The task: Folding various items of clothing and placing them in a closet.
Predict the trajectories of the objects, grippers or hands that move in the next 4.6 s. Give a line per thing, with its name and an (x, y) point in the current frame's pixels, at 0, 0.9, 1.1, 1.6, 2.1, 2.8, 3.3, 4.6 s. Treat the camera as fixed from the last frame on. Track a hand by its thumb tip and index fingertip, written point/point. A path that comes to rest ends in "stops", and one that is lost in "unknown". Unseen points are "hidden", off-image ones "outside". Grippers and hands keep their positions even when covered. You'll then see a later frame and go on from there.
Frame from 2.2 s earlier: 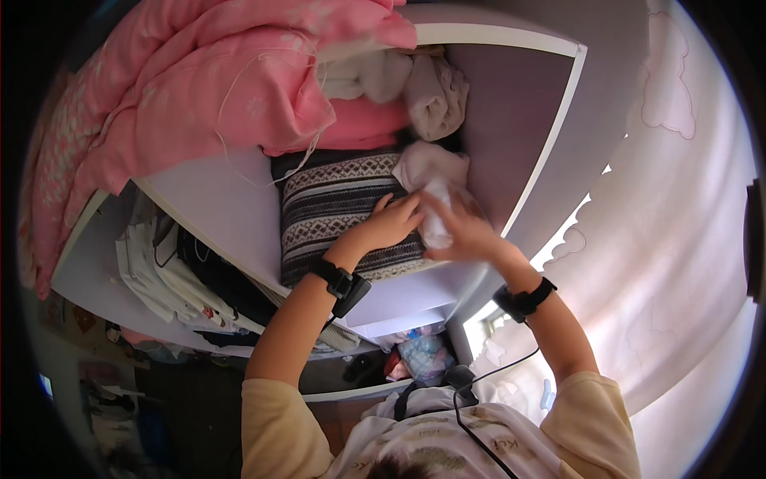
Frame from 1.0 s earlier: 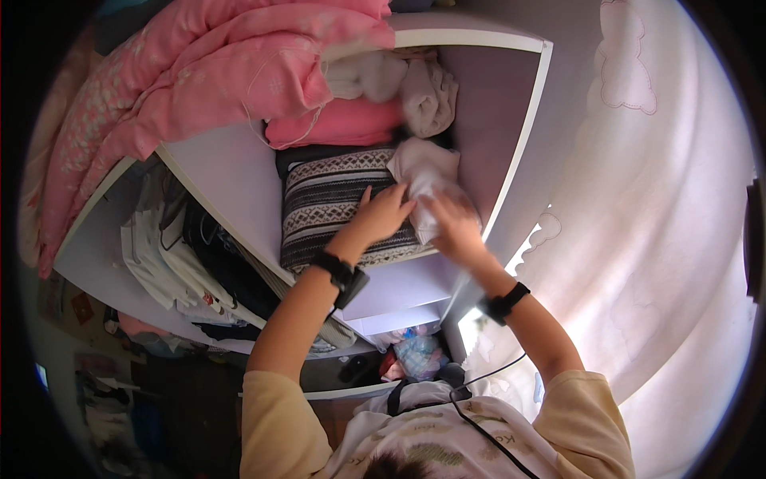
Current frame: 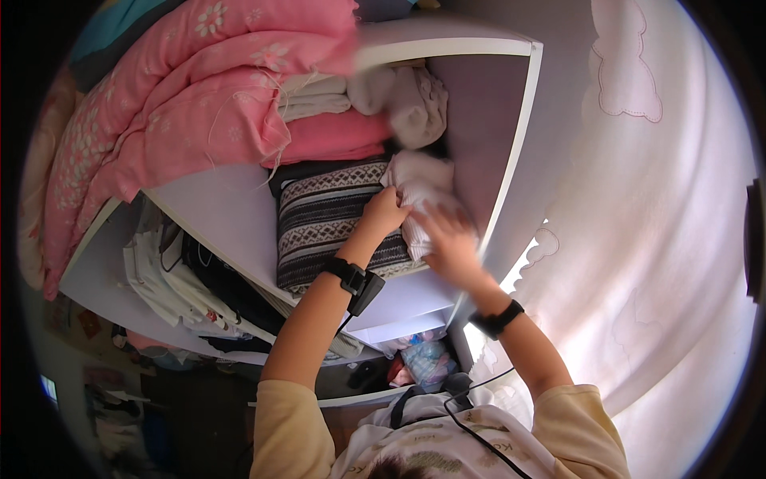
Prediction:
pale pink folded garment: (425, 199) (421, 190) (420, 193) (424, 201) (432, 213) (446, 221) (430, 206) (440, 202)
left hand: (412, 206)/(399, 200) (427, 243)/(425, 213) (422, 233)/(424, 209) (406, 229)/(401, 222) (414, 229)/(416, 208) (413, 230)/(412, 223) (413, 231)/(411, 224) (418, 196)/(422, 169)
right hand: (435, 247)/(416, 212) (432, 231)/(442, 193) (431, 235)/(434, 197) (444, 243)/(419, 212) (402, 191)/(399, 186) (412, 206)/(409, 197) (415, 260)/(408, 220) (422, 246)/(427, 206)

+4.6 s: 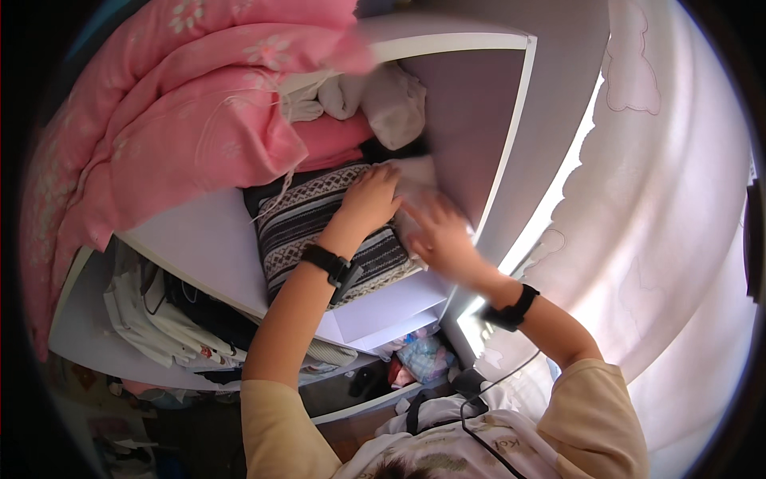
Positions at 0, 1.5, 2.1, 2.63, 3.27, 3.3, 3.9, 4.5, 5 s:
pale pink folded garment: (421, 201) (429, 209) (422, 219) (410, 221) (415, 219) (419, 219) (421, 208) (422, 202) (422, 202)
left hand: (397, 198)/(397, 170) (444, 252)/(457, 234) (428, 211)/(421, 208) (413, 178)/(415, 177) (414, 166)/(414, 159) (414, 167)/(414, 159) (390, 241)/(394, 199) (321, 232)/(302, 204) (326, 245)/(304, 213)
right hand: (409, 248)/(409, 207) (415, 184)/(411, 180) (469, 262)/(459, 233) (450, 263)/(442, 232) (454, 259)/(447, 227) (455, 260)/(448, 227) (389, 280)/(385, 249) (324, 238)/(317, 196) (334, 218)/(328, 181)

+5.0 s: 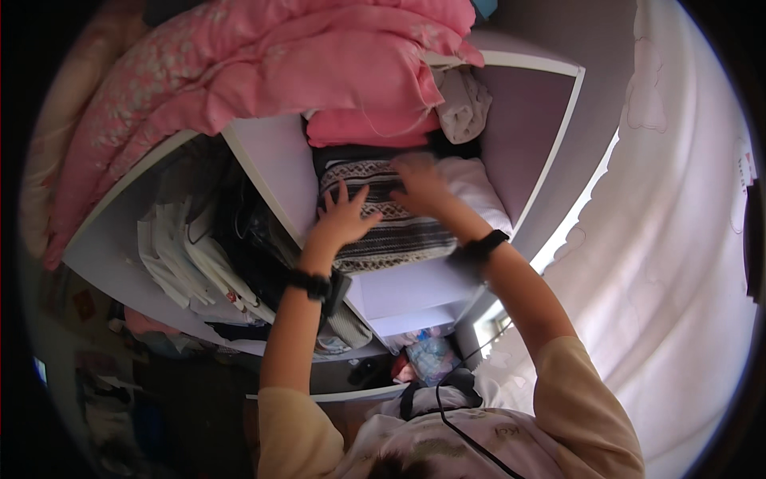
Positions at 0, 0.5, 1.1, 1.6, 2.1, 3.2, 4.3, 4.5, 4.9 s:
left hand: (383, 215)/(366, 183) (392, 264)/(389, 205) (373, 330)/(376, 301) (421, 453)/(440, 443) outside outside outside outside outside
right hand: (394, 193)/(395, 160) (403, 181)/(410, 165) (509, 377)/(518, 352) outside outside outside outside outside outside

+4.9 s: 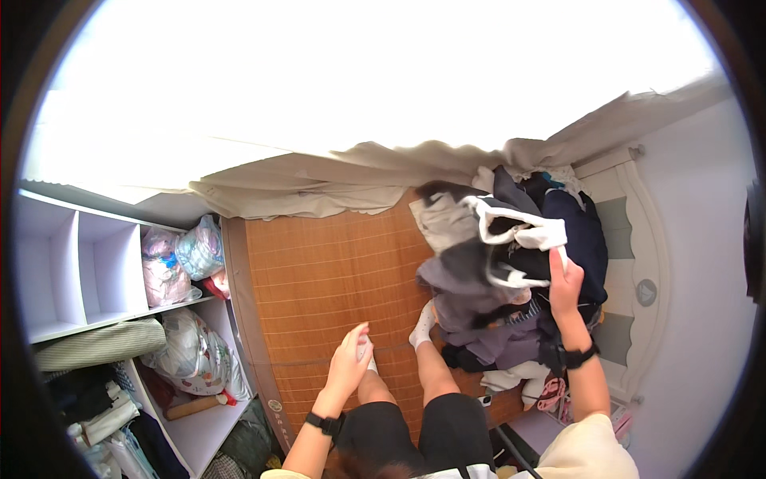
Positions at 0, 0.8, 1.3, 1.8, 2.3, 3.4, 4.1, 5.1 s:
black sweatshirt with white collar: (497, 245) (353, 473) outside outside outside (315, 369) (326, 299) (320, 278)
left hand: (372, 347)/(366, 325) (331, 411)/(311, 376) (354, 476)/(369, 456) outside outside (235, 315)/(228, 306) (303, 310)/(283, 292) (296, 298)/(280, 286)
right hand: (552, 250)/(548, 267) outside outside outside outside (380, 267)/(372, 255) (361, 293)/(359, 277) (359, 272)/(351, 259)

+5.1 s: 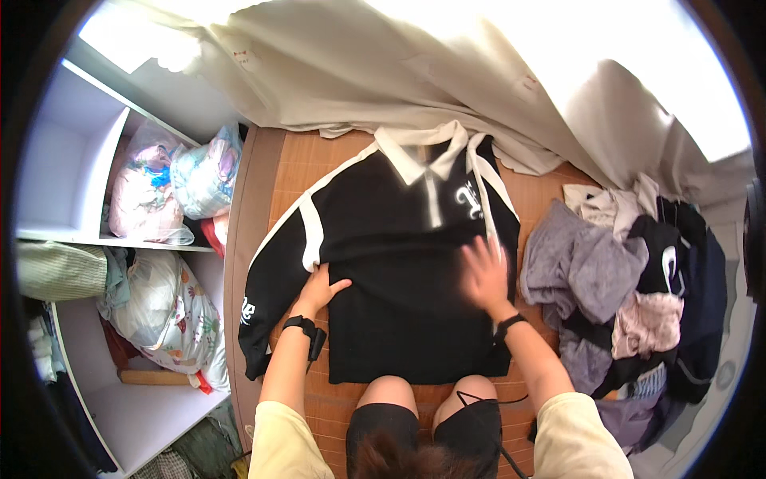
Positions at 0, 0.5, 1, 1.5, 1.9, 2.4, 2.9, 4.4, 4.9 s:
black sweatshirt with white collar: (407, 263) (417, 256) (423, 257) (414, 253) (399, 285) (402, 328) (410, 302) (409, 356) (404, 331)
left hand: (350, 285)/(329, 257) (351, 364)/(351, 346) (327, 355)/(328, 342) (321, 378)/(320, 370) (266, 393)/(269, 389) (291, 420)/(293, 408) (313, 401)/(312, 392) (274, 429)/(277, 429) (278, 406)/(278, 402)
right hand: (472, 273)/(468, 248) (504, 366)/(502, 350) (518, 340)/(522, 335) (465, 339)/(466, 329) (540, 376)/(537, 372) (501, 427)/(502, 422) (514, 387)/(512, 381) (529, 443)/(521, 443) (510, 425)/(506, 420)

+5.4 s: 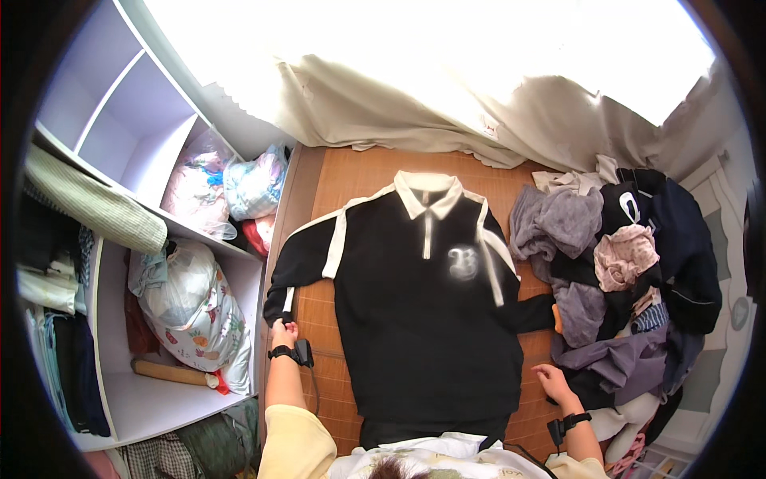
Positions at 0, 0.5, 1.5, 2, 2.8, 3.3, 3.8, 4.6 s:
left hand: (278, 315)/(281, 317) (232, 204)/(231, 200) (335, 283)/(324, 269) (341, 284)/(346, 264) (334, 233)/(339, 218) (340, 220)/(341, 216) (380, 301)/(383, 279) (351, 319)/(344, 297)
right hand: (538, 374)/(534, 370) (537, 319)/(533, 317) (450, 265)/(458, 269) (486, 269)/(488, 273) (490, 283)/(490, 279) (490, 293)/(492, 291) (535, 342)/(534, 315) (618, 255)/(621, 239)

